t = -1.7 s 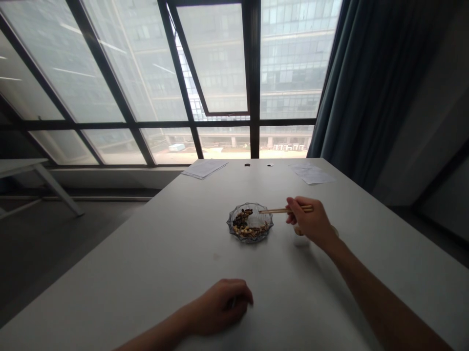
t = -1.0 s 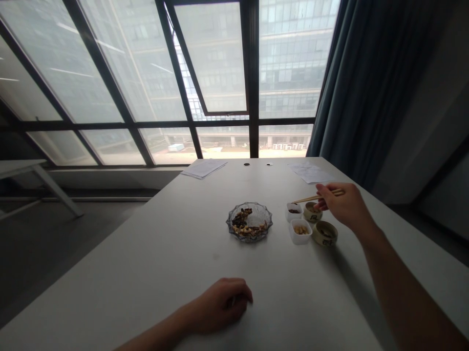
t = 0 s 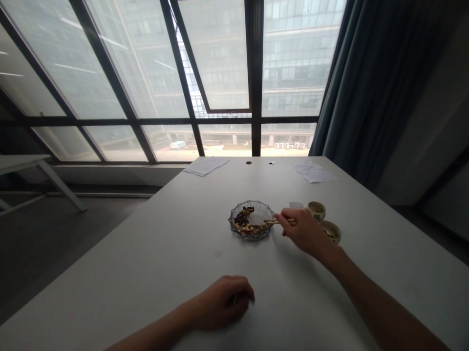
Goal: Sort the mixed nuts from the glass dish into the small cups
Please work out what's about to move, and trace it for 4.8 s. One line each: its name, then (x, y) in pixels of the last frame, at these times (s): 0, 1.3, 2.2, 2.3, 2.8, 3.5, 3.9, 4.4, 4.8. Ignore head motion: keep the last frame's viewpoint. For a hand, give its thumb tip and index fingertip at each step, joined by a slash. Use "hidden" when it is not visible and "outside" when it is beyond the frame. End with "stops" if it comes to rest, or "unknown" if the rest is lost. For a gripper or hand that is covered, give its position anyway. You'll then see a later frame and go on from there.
pair of wooden chopsticks: (281, 221) (324, 197) (283, 218) (284, 218) (286, 215) (284, 213) (319, 201) (335, 216) (334, 208)
light brown nut: hidden hidden hidden hidden hidden (261, 214) (282, 203) (307, 230) hidden
right hand: (275, 214)/(284, 229) (321, 185)/(322, 197) (280, 206)/(283, 218) (281, 204)/(283, 217) (283, 203)/(286, 216) (282, 203)/(283, 214) (316, 188)/(315, 198) (326, 199)/(331, 212) (327, 193)/(331, 210)

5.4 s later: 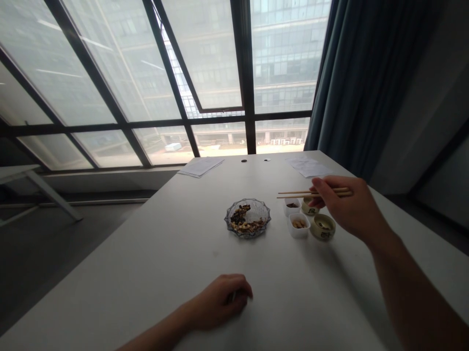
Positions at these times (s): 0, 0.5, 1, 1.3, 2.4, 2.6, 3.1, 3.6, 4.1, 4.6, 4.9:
pair of wooden chopsticks: (314, 194) (279, 216) (276, 218) (277, 217) (287, 206) (287, 208) (281, 210) (301, 194) (319, 189) (288, 203) (276, 214)
right hand: (310, 181)/(309, 194) (274, 205)/(281, 220) (270, 206)/(277, 223) (273, 202)/(276, 219) (288, 188)/(289, 205) (283, 192)/(285, 208) (279, 195)/(282, 210) (306, 176)/(303, 191) (317, 172)/(317, 186) (286, 193)/(287, 204) (272, 206)/(278, 218)

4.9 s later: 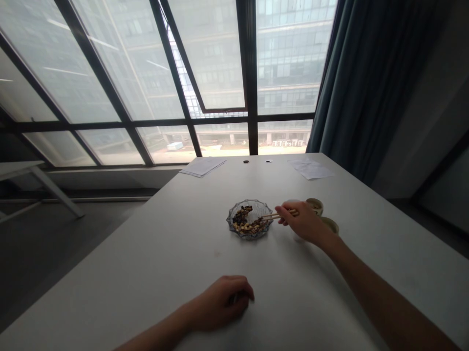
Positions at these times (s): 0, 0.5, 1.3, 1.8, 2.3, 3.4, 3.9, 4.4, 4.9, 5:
pair of wooden chopsticks: (279, 215) (279, 214) (286, 208) (319, 194) (306, 196) (284, 211) (323, 190) (320, 190) (282, 212) (280, 215)
dark dried fruit piece: hidden hidden hidden hidden hidden (258, 217) (289, 195) hidden hidden hidden
right hand: (275, 207)/(281, 220) (277, 204)/(281, 218) (286, 195)/(285, 208) (317, 179)/(319, 193) (306, 183)/(303, 196) (285, 195)/(284, 210) (329, 169)/(324, 186) (323, 172)/(320, 186) (279, 205)/(283, 216) (277, 208)/(280, 217)

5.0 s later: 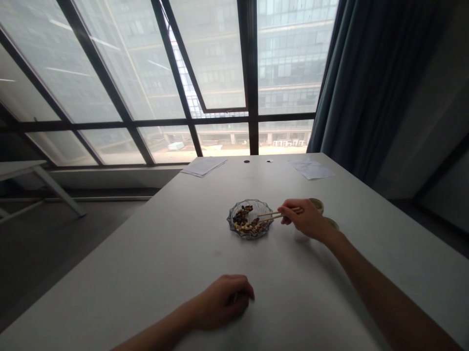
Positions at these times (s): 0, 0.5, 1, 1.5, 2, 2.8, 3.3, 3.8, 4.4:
pair of wooden chopsticks: (281, 214) (280, 214) (314, 190) (319, 193) (294, 197) (268, 218) (282, 204) (327, 197) (330, 198)
dark dried fruit piece: hidden hidden (281, 192) (295, 201) hidden hidden hidden hidden hidden
brown nut: hidden hidden hidden hidden hidden hidden (254, 201) (291, 203) hidden
right hand: (277, 207)/(280, 217) (278, 203)/(281, 216) (316, 176)/(312, 188) (315, 180)/(316, 192) (293, 192)/(292, 200) (265, 221)/(265, 226) (283, 200)/(280, 208) (321, 186)/(321, 194) (323, 183)/(321, 193)

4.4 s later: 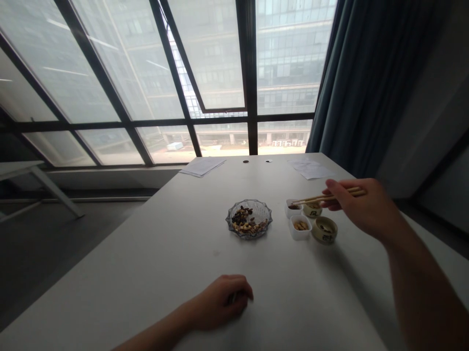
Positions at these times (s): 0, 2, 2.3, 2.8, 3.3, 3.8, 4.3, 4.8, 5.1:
pair of wooden chopsticks: (328, 198) (319, 194) (315, 191) (298, 194) (273, 217) (273, 216) (284, 206) (272, 217) (274, 217)
right hand: (322, 183)/(320, 193) (315, 180)/(316, 192) (311, 180)/(312, 190) (298, 188)/(295, 195) (271, 212)/(272, 220) (273, 207)/(274, 218) (285, 196)/(284, 207) (270, 209)/(276, 223) (276, 204)/(279, 219)

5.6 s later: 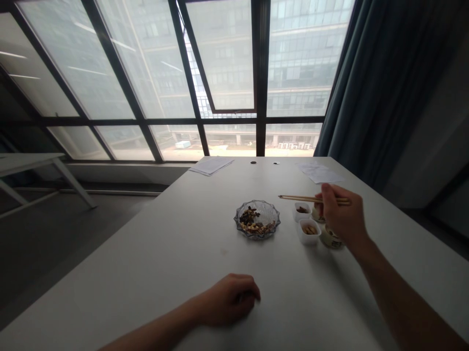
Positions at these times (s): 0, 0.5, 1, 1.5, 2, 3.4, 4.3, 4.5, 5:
pair of wooden chopsticks: (314, 199) (327, 198) (280, 204) (278, 207) (282, 209) (281, 210) (279, 209) (279, 207) (274, 211)
right hand: (321, 186)/(316, 202) (322, 186)/(328, 202) (273, 185)/(283, 201) (274, 189)/(283, 203) (277, 194)/(284, 209) (276, 197)/(284, 209) (270, 203)/(272, 212) (272, 199)/(273, 208) (266, 204)/(269, 215)

